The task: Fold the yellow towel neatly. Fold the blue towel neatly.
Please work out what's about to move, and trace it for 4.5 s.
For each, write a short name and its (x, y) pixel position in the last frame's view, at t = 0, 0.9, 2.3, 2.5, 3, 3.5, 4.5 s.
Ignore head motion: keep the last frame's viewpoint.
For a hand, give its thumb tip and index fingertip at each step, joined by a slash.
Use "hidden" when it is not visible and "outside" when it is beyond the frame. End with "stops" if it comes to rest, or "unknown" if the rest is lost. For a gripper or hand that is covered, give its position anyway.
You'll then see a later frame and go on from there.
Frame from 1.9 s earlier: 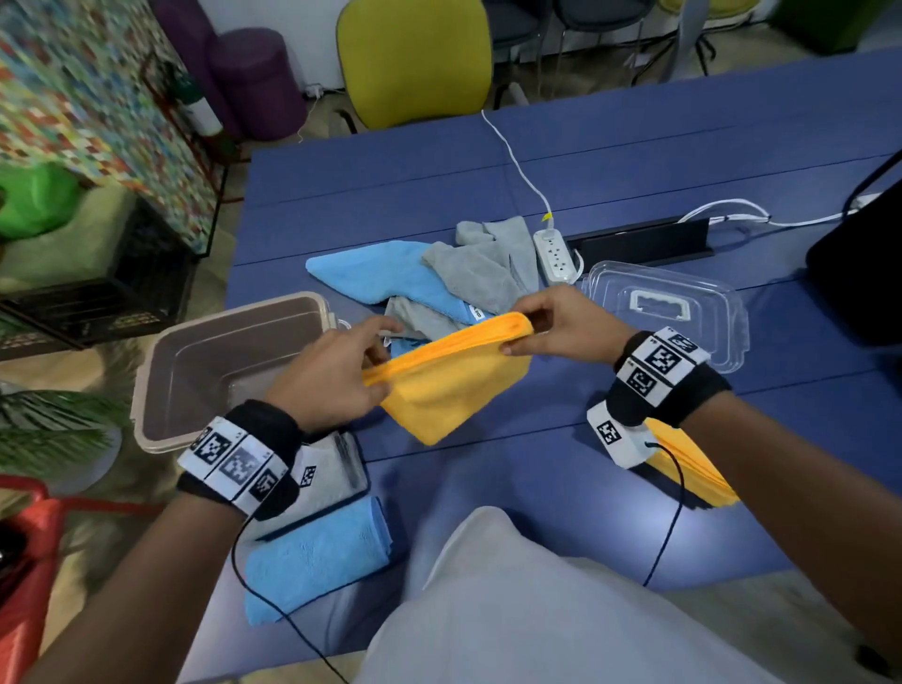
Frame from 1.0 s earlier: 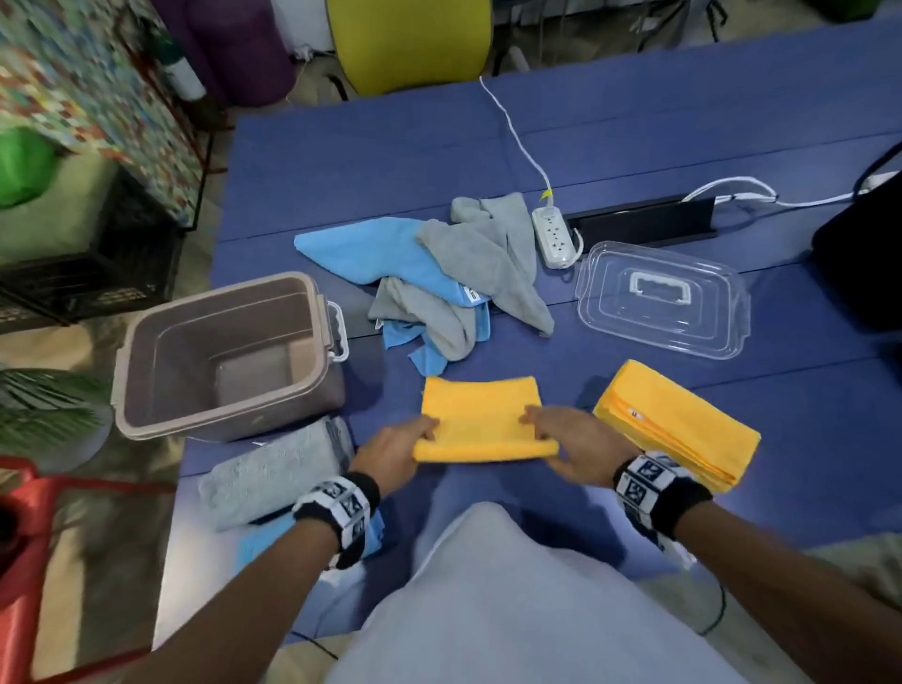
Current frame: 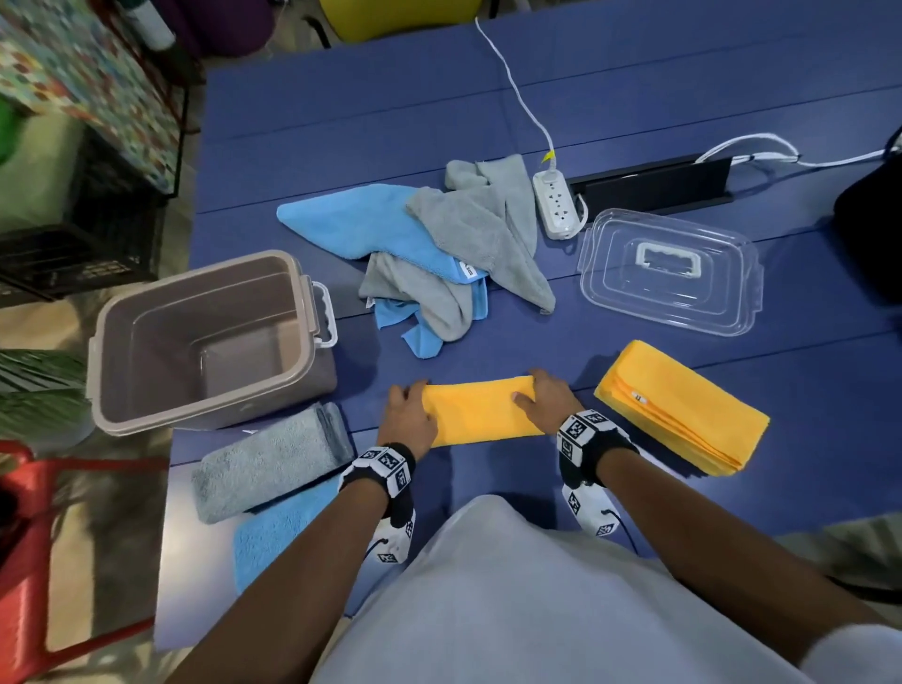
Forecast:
yellow towel: (482, 410) (716, 363) (695, 405) stops
blue towel: (359, 223) (359, 223) (359, 223) (361, 221) (420, 251) (411, 350) (474, 280)
left hand: (425, 416)/(426, 387) (634, 345)/(666, 341) (459, 306)/(459, 289) (443, 280)/(449, 271) (492, 288)/(486, 261) (477, 407)/(466, 398) (268, 241)/(276, 261)
right hand: (516, 392)/(532, 377) (774, 413)/(750, 382) (560, 331)/(547, 321) (528, 326)/(513, 316) (501, 264)/(503, 278) (475, 416)/(476, 396) (687, 178)/(668, 186)

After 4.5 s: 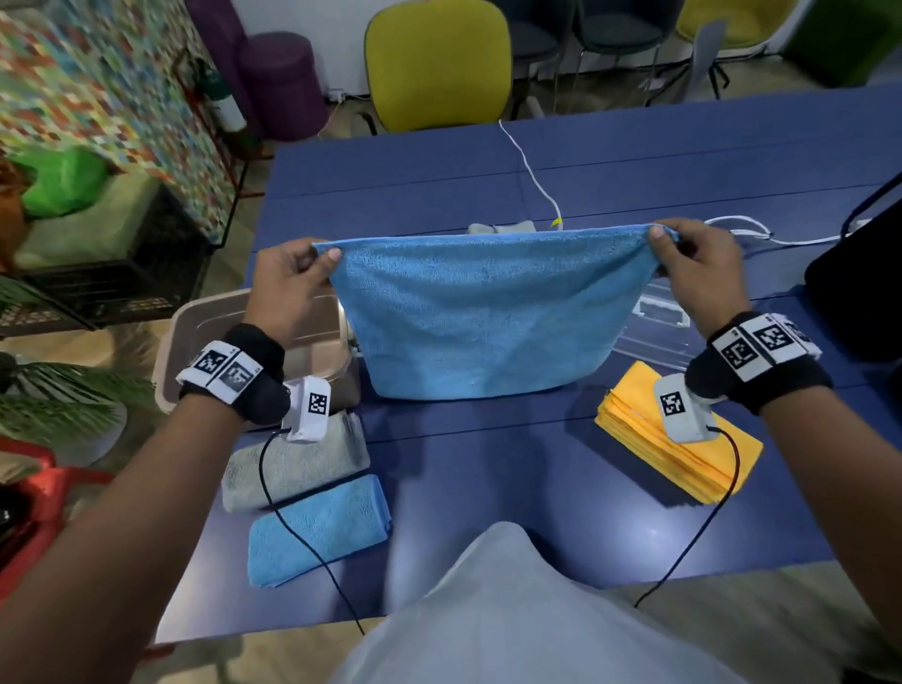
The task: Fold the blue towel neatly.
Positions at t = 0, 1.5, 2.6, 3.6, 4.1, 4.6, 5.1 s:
blue towel: (490, 310) (495, 316) (497, 334) (511, 339) (518, 331) (561, 279) (563, 294)
left hand: (340, 250)/(340, 268) (498, 228)/(479, 229) (531, 251)/(484, 208) (501, 252)/(488, 231) (509, 277)/(509, 269) (483, 354)/(462, 366) (449, 349)/(434, 367)
right hand: (656, 218)/(646, 229) (512, 210)/(507, 173) (482, 222)/(490, 203) (519, 243)/(520, 237) (533, 212)/(530, 209) (622, 129)/(624, 125) (663, 149)/(664, 139)

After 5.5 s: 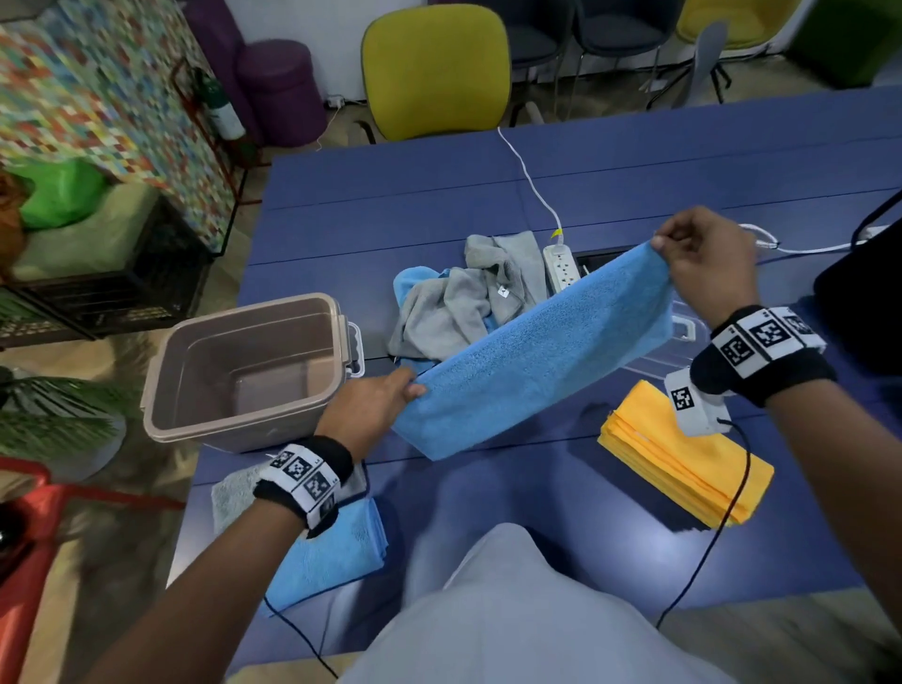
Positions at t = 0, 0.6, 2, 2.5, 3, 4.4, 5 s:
blue towel: (543, 353) (508, 371) (478, 449) (466, 431) (491, 420) (504, 483) (504, 507)
left hand: (425, 384)/(408, 386) (343, 384)/(346, 381) (472, 430)/(466, 416) (406, 421)/(414, 396) (462, 419)/(451, 349) (450, 470)/(438, 487) (465, 491)/(457, 479)
right hand: (657, 238)/(659, 235) (671, 297)/(663, 289) (483, 419)/(471, 405) (522, 405)/(526, 393) (467, 382)/(451, 324) (546, 473)/(552, 487) (528, 493)/(532, 493)

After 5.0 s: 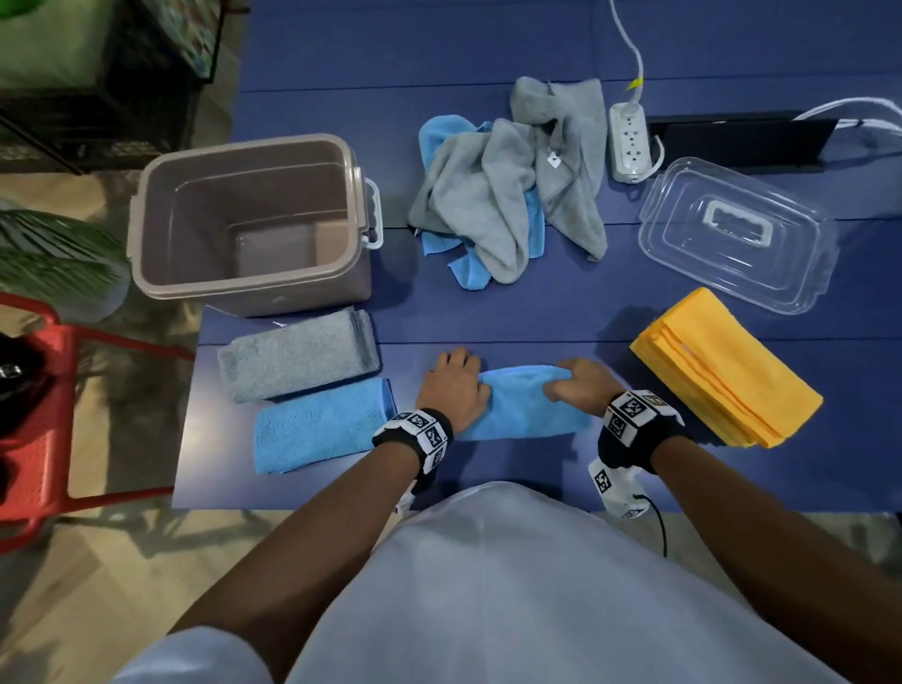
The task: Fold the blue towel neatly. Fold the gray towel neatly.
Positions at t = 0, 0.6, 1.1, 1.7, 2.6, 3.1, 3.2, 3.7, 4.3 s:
blue towel: (519, 401) (347, 387) (314, 430) (333, 426) stops
gray towel: (479, 193) (479, 193) (479, 193) (479, 193) (495, 206) (486, 250) (466, 277) (505, 367) (524, 411)
left hand: (482, 382)/(474, 369) (345, 414)/(326, 396) (309, 469)/(304, 443) (413, 315)/(404, 320) (519, 159)/(521, 148) (529, 262)/(510, 259) (499, 321)/(477, 311) (444, 403)/(416, 407) (432, 482)/(424, 488)
right hand: (550, 393)/(552, 392) (387, 384)/(382, 371) (387, 445)/(367, 442) (445, 350)/(452, 347) (562, 278)/(553, 268) (540, 256)/(535, 257) (547, 297)/(546, 303) (618, 440)/(614, 440) (638, 505)/(636, 497)

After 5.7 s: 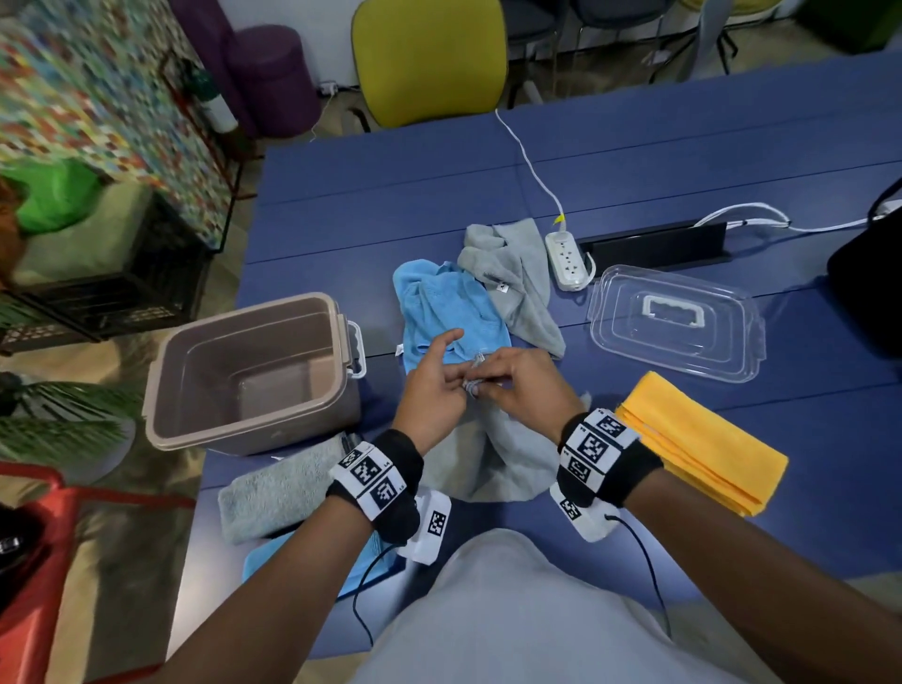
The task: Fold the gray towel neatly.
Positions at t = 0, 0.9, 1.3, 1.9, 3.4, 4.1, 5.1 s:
gray towel: (490, 444) (492, 451) (503, 412) (506, 377) (570, 332) (512, 383) (508, 445)
left hand: (467, 390)/(464, 335) (469, 384)/(436, 314) (496, 366)/(481, 365) (491, 292)/(482, 299) (453, 398)/(424, 398) (375, 402)/(365, 409) (375, 408)/(381, 403)
right hand: (478, 391)/(466, 375) (481, 387)/(485, 391) (490, 340)/(492, 335) (487, 300)/(500, 287) (703, 190)/(714, 185) (648, 321)/(655, 316) (637, 366)/(629, 354)

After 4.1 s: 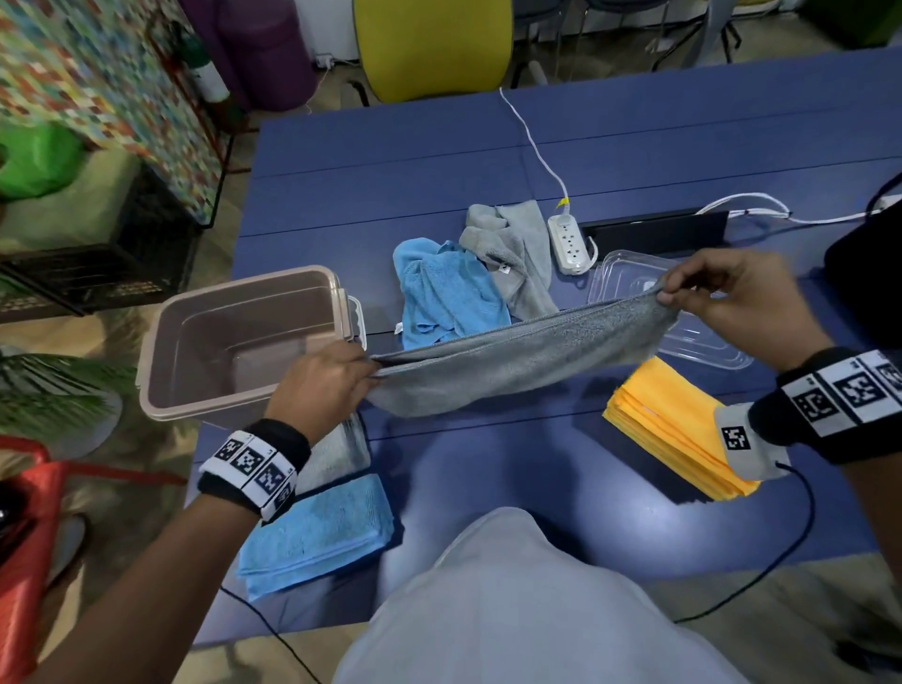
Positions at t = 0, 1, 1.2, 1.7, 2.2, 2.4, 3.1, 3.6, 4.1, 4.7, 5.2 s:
gray towel: (521, 357) (515, 421) (500, 431) (495, 424) (498, 430) (500, 431) (505, 440) (494, 444) (483, 446) (479, 441) (488, 411)
left hand: (380, 376)/(368, 382) (378, 382)/(385, 376) (393, 392)/(416, 387) (418, 412)/(436, 386) (420, 497)/(413, 458) (399, 496)/(407, 455) (399, 481)/(412, 477) (469, 456)/(468, 438) (484, 442)/(479, 418) (450, 408)/(467, 388) (415, 378)/(438, 375)
right hand: (658, 300)/(666, 293) (641, 346)/(635, 334) (604, 378)/(589, 368) (560, 421)/(551, 412) (610, 500)/(611, 485) (629, 498)/(623, 492) (625, 483)/(623, 484) (515, 467)/(514, 465) (479, 465)/(466, 419) (461, 503)/(481, 458) (550, 388)/(554, 375)

